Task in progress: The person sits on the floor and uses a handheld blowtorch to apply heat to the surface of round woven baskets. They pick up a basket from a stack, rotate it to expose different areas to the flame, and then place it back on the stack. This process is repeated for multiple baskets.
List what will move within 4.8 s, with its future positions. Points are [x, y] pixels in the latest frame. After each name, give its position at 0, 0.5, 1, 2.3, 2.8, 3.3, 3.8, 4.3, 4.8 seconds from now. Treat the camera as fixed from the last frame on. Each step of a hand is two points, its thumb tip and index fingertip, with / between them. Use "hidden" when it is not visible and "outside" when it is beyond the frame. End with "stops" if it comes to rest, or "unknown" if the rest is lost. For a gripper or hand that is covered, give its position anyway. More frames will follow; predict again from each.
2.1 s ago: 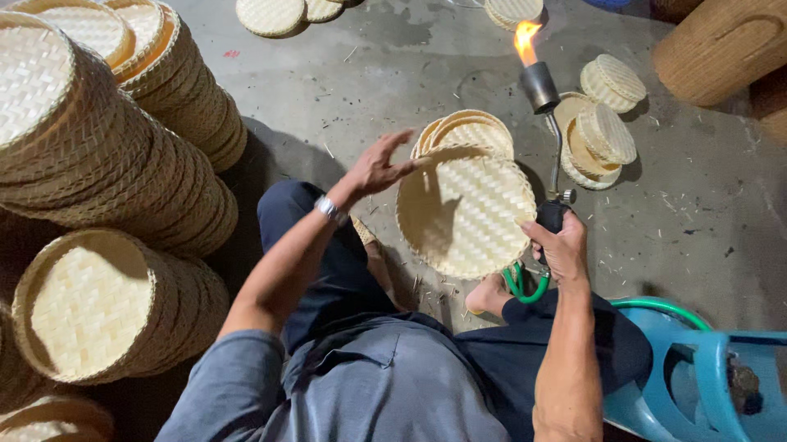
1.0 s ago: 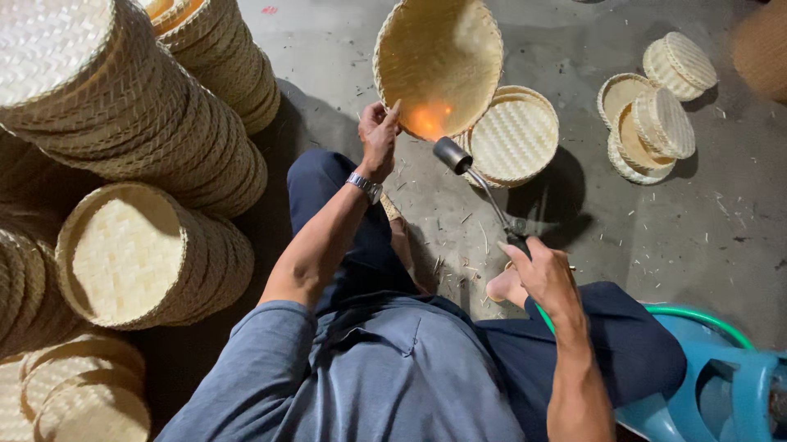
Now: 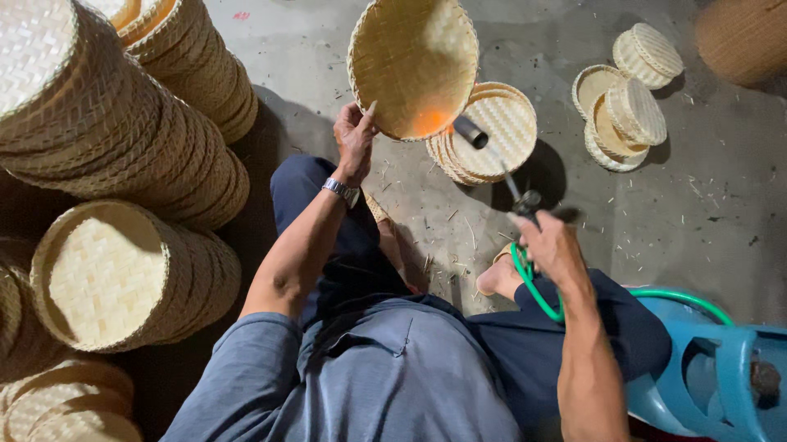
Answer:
gas blowtorch with green hose: [512, 184] [505, 188] [540, 171] [516, 153] [576, 168] [566, 159] [510, 165] [512, 150] [492, 155]
round woven bamboo basket: [413, 65] [416, 63] [417, 71] [443, 115] [417, 171] [420, 144] [438, 121] [423, 108] [439, 97]
left hand: [373, 105]/[370, 103] [376, 106]/[374, 103] [369, 108]/[371, 104] [392, 115]/[393, 82] [421, 188]/[423, 159] [419, 121]/[412, 116] [397, 102]/[408, 108] [373, 98]/[384, 98] [380, 102]/[392, 94]
right hand: [516, 220]/[524, 236] [512, 221]/[522, 237] [540, 209]/[542, 228] [511, 192]/[516, 209] [568, 211]/[566, 231] [550, 207]/[551, 223] [522, 213]/[524, 234] [513, 193]/[517, 215] [496, 200]/[499, 222]

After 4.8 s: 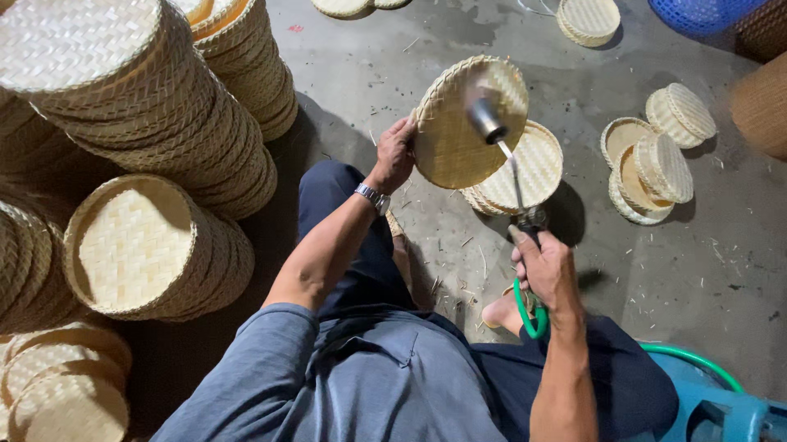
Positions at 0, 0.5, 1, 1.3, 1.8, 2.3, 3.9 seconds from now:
gas blowtorch with green hose: [518, 187] [513, 207] [523, 200] [518, 212] [531, 210] [551, 204] [542, 214]
round woven bamboo basket: [470, 123] [441, 82] [434, 76] [435, 72] [447, 75] [456, 85] [467, 86]
left hand: [411, 119]/[424, 114] [384, 104]/[396, 96] [369, 99]/[382, 88] [364, 94]/[378, 84] [365, 86]/[376, 80] [372, 82]/[381, 75] [405, 85]/[417, 80]
right hand: [515, 232]/[516, 254] [519, 252]/[522, 272] [530, 246]/[531, 265] [531, 256]/[535, 275] [539, 252]/[542, 276] [557, 245]/[554, 268] [556, 253]/[557, 274]

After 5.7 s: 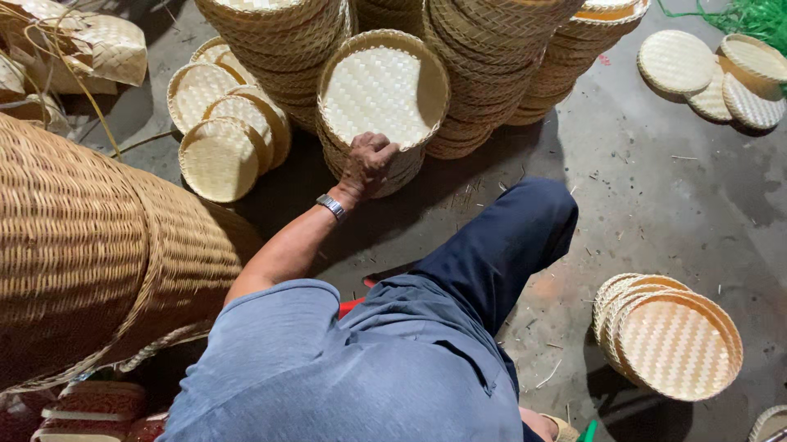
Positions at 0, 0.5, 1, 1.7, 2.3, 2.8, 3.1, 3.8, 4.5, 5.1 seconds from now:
gas blowtorch with green hose: hidden hidden hidden outside outside outside outside [638, 386] [671, 371] [642, 391]
round woven bamboo basket: [384, 92] [383, 97] [369, 82] stops
round woven bamboo basket: [679, 345] [679, 345] [679, 345] [679, 345] [679, 345] [571, 323] [588, 288] [699, 235] [689, 255] [689, 247]
left hand: [385, 158]/[396, 147] [387, 153]/[397, 141] [455, 170]/[464, 133] [519, 297]/[513, 291] [481, 286]/[493, 289] [499, 286]/[499, 288] [511, 267]/[514, 268] [591, 225]/[594, 214] [584, 229]/[587, 222] [585, 222]/[589, 213]

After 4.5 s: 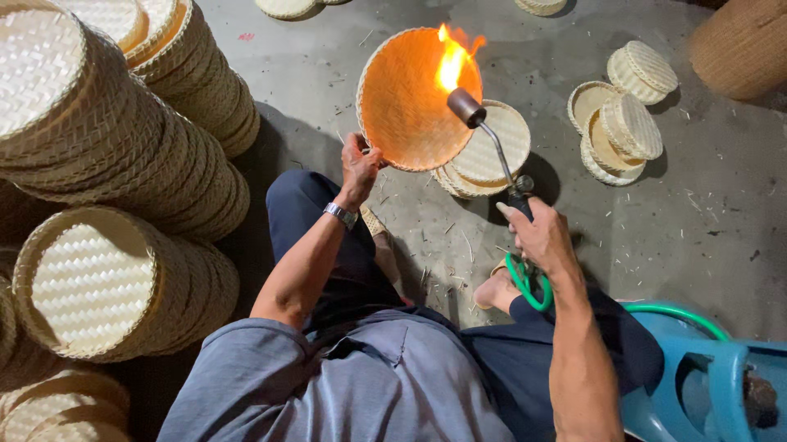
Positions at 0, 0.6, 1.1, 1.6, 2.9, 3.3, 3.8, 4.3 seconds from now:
gas blowtorch with green hose: [505, 166] [515, 192] [526, 177] [515, 153] [571, 158] [572, 162] [494, 209] [470, 226]
round woven bamboo basket: [418, 99] [413, 94] [415, 107] [428, 128] [476, 166] [479, 224] [450, 164] [391, 98]
left hand: [377, 146]/[373, 140] [370, 142]/[366, 134] [360, 143]/[358, 133] [372, 149]/[370, 140] [432, 217]/[431, 201] [418, 176]/[423, 159] [406, 166]/[405, 157] [371, 136]/[363, 131]
right hand: [503, 208]/[514, 223] [516, 231]/[523, 248] [522, 217]/[527, 229] [514, 198]/[519, 211] [520, 203]/[534, 205] [541, 223]/[552, 221] [507, 248]/[509, 249] [482, 278]/[487, 262]

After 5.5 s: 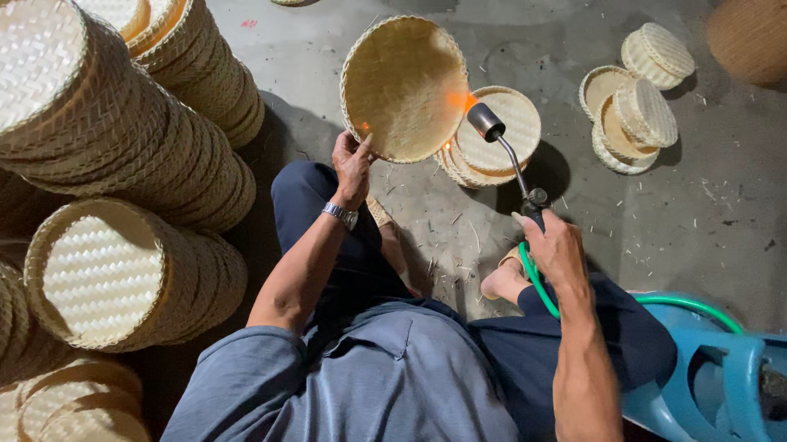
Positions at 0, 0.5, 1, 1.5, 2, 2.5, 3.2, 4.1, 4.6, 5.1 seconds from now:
gas blowtorch with green hose: [520, 176] [517, 188] [534, 186] [526, 167] [525, 164] [556, 193] [506, 203] [520, 175] [532, 178] [522, 162]
round woven bamboo basket: [405, 90] [410, 89] [424, 99] [440, 117] [435, 140] [411, 161] [430, 141] [416, 123] [421, 121] [432, 118]
left hand: [368, 135]/[364, 128] [371, 131]/[368, 126] [377, 132]/[369, 121] [388, 142]/[372, 123] [390, 151]/[394, 130] [416, 192]/[422, 155] [413, 154]/[413, 133] [381, 111]/[390, 118] [363, 111]/[375, 114] [374, 113]/[386, 111]
right hand: [521, 217]/[533, 224] [518, 222]/[532, 229] [535, 222]/[541, 237] [519, 203]/[534, 215] [519, 201]/[527, 216] [549, 235]/[550, 254] [517, 238]/[519, 255] [517, 216]/[521, 235] [527, 218]/[528, 237] [529, 205]/[532, 223]

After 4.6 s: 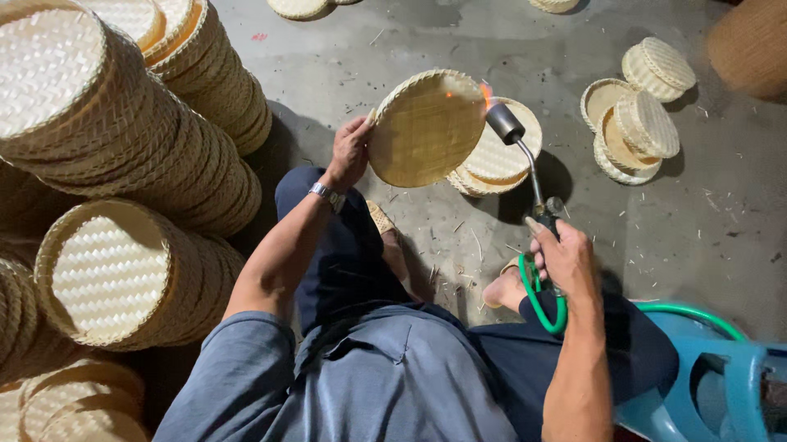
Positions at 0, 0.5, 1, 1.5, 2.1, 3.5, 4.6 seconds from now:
gas blowtorch with green hose: [536, 184] [526, 168] [545, 177] [512, 175] [539, 184] [540, 197] [569, 166]
round woven bamboo basket: [425, 128] [437, 125] [431, 103] [433, 93] [413, 75] [420, 64] [426, 123]
left hand: [369, 117]/[381, 120] [380, 120]/[392, 118] [366, 116]/[376, 110] [383, 104]/[394, 94] [355, 95]/[364, 80] [345, 71]/[349, 67] [378, 79]/[383, 88]
right hand: [531, 223]/[532, 242] [533, 211]/[536, 229] [547, 221]/[548, 242] [526, 219]/[535, 237] [546, 232]/[550, 248] [557, 241]/[556, 258] [583, 212]/[582, 232]

